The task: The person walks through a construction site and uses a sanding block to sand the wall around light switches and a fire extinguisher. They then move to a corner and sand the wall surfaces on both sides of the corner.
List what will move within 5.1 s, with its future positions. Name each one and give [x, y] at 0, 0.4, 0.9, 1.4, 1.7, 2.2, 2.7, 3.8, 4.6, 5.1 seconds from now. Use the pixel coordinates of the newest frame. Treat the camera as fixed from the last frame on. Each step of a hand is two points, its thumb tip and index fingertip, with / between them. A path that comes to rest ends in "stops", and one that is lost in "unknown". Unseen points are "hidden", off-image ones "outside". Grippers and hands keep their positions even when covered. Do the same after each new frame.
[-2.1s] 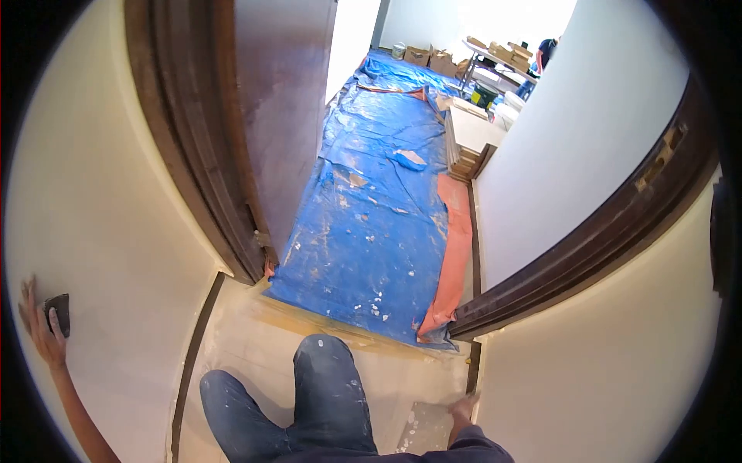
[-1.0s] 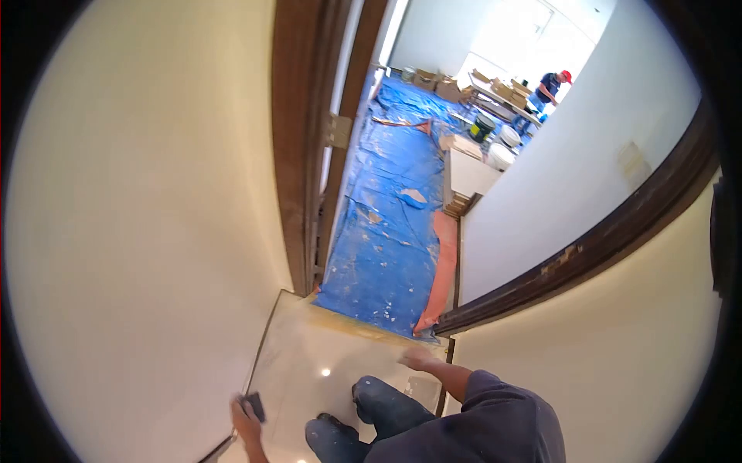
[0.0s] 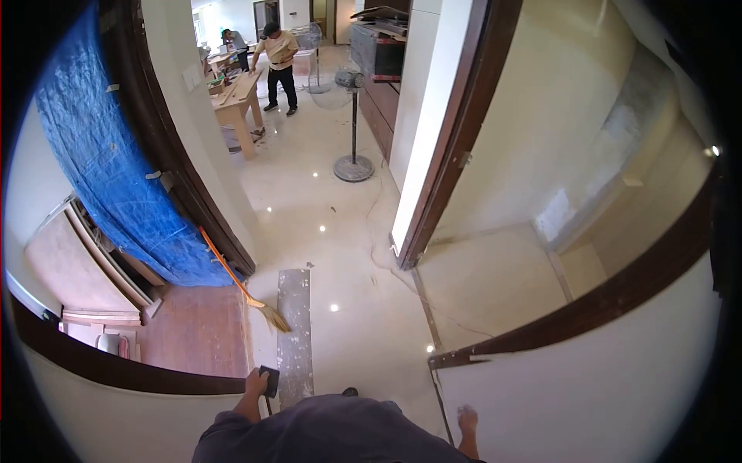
dark sanding block: [268, 381] [271, 367] [281, 343] [253, 256] [241, 211] [238, 172] [238, 146] [260, 105] [266, 88] [283, 86]
left hand: [268, 373]/[261, 372] [268, 357]/[261, 359] [276, 334]/[269, 339] [247, 249]/[246, 255] [237, 207]/[235, 210] [241, 171]/[239, 177] [235, 142]/[233, 147] [258, 103]/[256, 106] [264, 87]/[262, 90] [280, 85]/[280, 89]
right hand: [459, 411]/[462, 407] [449, 391]/[449, 389] [398, 245]/[400, 246] [376, 206]/[377, 207] [362, 184]/[364, 186] [296, 133]/[298, 136] [293, 115]/[296, 117] [309, 79]/[313, 78] [270, 53]/[268, 56] [309, 41]/[310, 41]

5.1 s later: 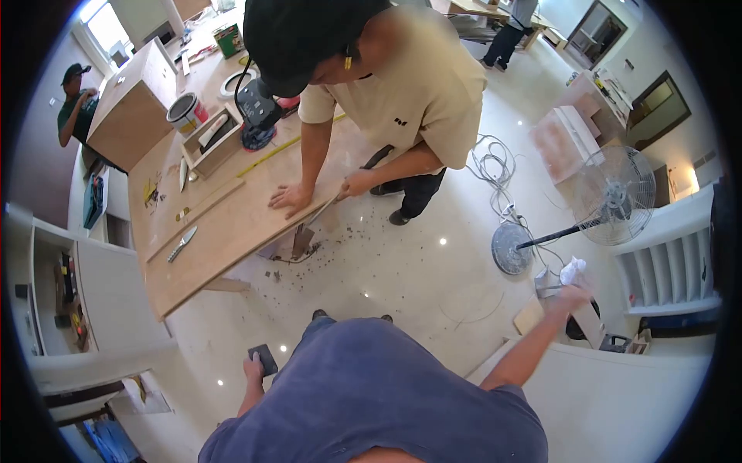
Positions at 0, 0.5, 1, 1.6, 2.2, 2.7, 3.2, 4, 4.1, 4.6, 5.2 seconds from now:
dark sanding block: [263, 360] [273, 334] [271, 348] [280, 339] [284, 346] [285, 345] [286, 346] [288, 349] [289, 348] [290, 351] [292, 342]
left hand: [257, 351]/[254, 355] [265, 326]/[261, 327] [265, 339]/[261, 338] [274, 330]/[270, 330] [279, 338]/[274, 338] [282, 339]/[275, 336] [282, 339]/[270, 329] [284, 343]/[275, 335] [284, 341]/[275, 334] [285, 344]/[276, 336] [287, 336]/[278, 326]
right hand: [573, 278]/[579, 276] [612, 314]/[613, 305] [472, 344]/[471, 346] [465, 350]/[466, 347] [461, 355]/[462, 353] [462, 352]/[464, 347] [575, 329]/[585, 330] [553, 322]/[557, 316] [519, 328]/[522, 323] [455, 366]/[455, 361] [471, 350]/[473, 347]

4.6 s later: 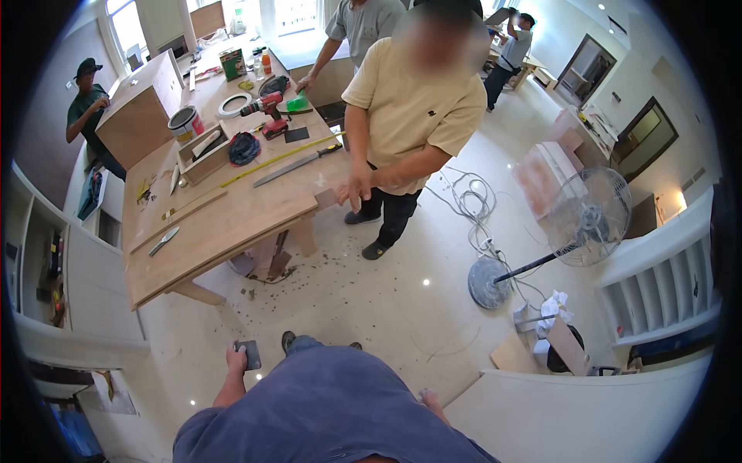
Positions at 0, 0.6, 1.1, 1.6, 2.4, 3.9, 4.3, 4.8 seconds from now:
dark sanding block: [248, 354] [250, 346] [249, 347] [251, 349] [295, 312] [359, 266] [424, 254] [463, 216]
left hand: [243, 347]/[236, 339] [246, 338]/[239, 328] [245, 341]/[238, 332] [246, 341]/[239, 332] [292, 303]/[287, 294] [373, 255]/[373, 263] [435, 243]/[433, 249] [471, 205]/[470, 213]
right hand: [418, 391]/[419, 386] [434, 373]/[438, 371] [431, 378]/[434, 377] [429, 375]/[433, 374] [419, 341]/[425, 336] [462, 330]/[464, 331] [470, 366]/[469, 369] [500, 284]/[499, 281]

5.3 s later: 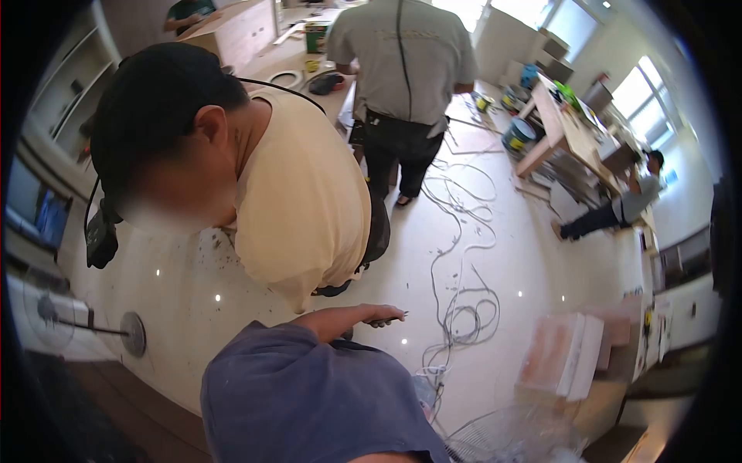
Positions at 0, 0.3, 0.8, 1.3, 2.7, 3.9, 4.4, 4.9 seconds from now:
dark sanding block: [387, 318] [370, 304] [385, 304] [401, 269] [543, 330] hidden [575, 407] [560, 456]
left hand: [404, 319]/[396, 321] [389, 295]/[383, 302] [393, 291]/[388, 301] [411, 266]/[399, 272] [537, 332]/[535, 334] [585, 377]/[583, 375] [571, 414]/[569, 415] [556, 462]/[557, 458]
right hand: [412, 401]/[414, 399] [457, 371]/[459, 368] [507, 310]/[505, 309] [455, 214]/[448, 213] [448, 224]/[441, 222] [507, 409]/[499, 408] outside outside

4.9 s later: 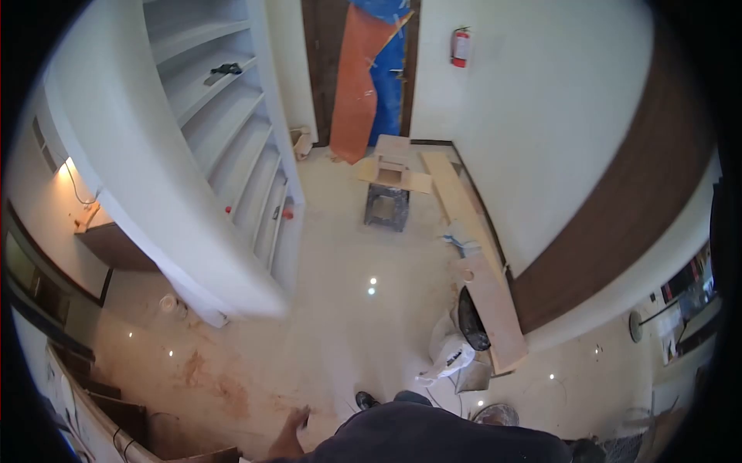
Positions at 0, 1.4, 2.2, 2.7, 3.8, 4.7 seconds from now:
dark sanding block: [305, 417] [284, 187] [328, 95] [345, 87] [419, 117] [429, 50]
left hand: [310, 406]/[307, 411] [291, 181]/[287, 187] [327, 95]/[332, 96] [342, 90]/[345, 96] [402, 70]/[404, 71] [420, 24]/[422, 24]
right hand: [466, 422]/[470, 420] [378, 188]/[383, 191] [324, 93]/[327, 90] [345, 87]/[346, 87] [417, 116]/[422, 118] [427, 49]/[434, 49]

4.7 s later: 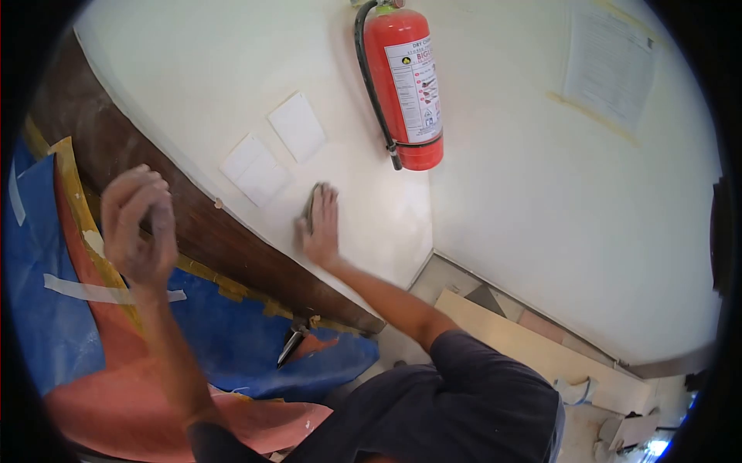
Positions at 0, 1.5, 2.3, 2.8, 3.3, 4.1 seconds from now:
dark sanding block: [315, 208] [334, 186] [310, 187] [338, 156] [323, 163] [355, 160]
left hand: [158, 194]/[158, 185] [119, 107]/[114, 99] [120, 106]/[117, 100] [115, 108]/[111, 102] stops
right hand: [302, 211]/[323, 182] [316, 200]/[327, 166] [320, 203]/[304, 188] [326, 188]/[318, 165] [318, 197]/[305, 180] [356, 171]/[370, 148]

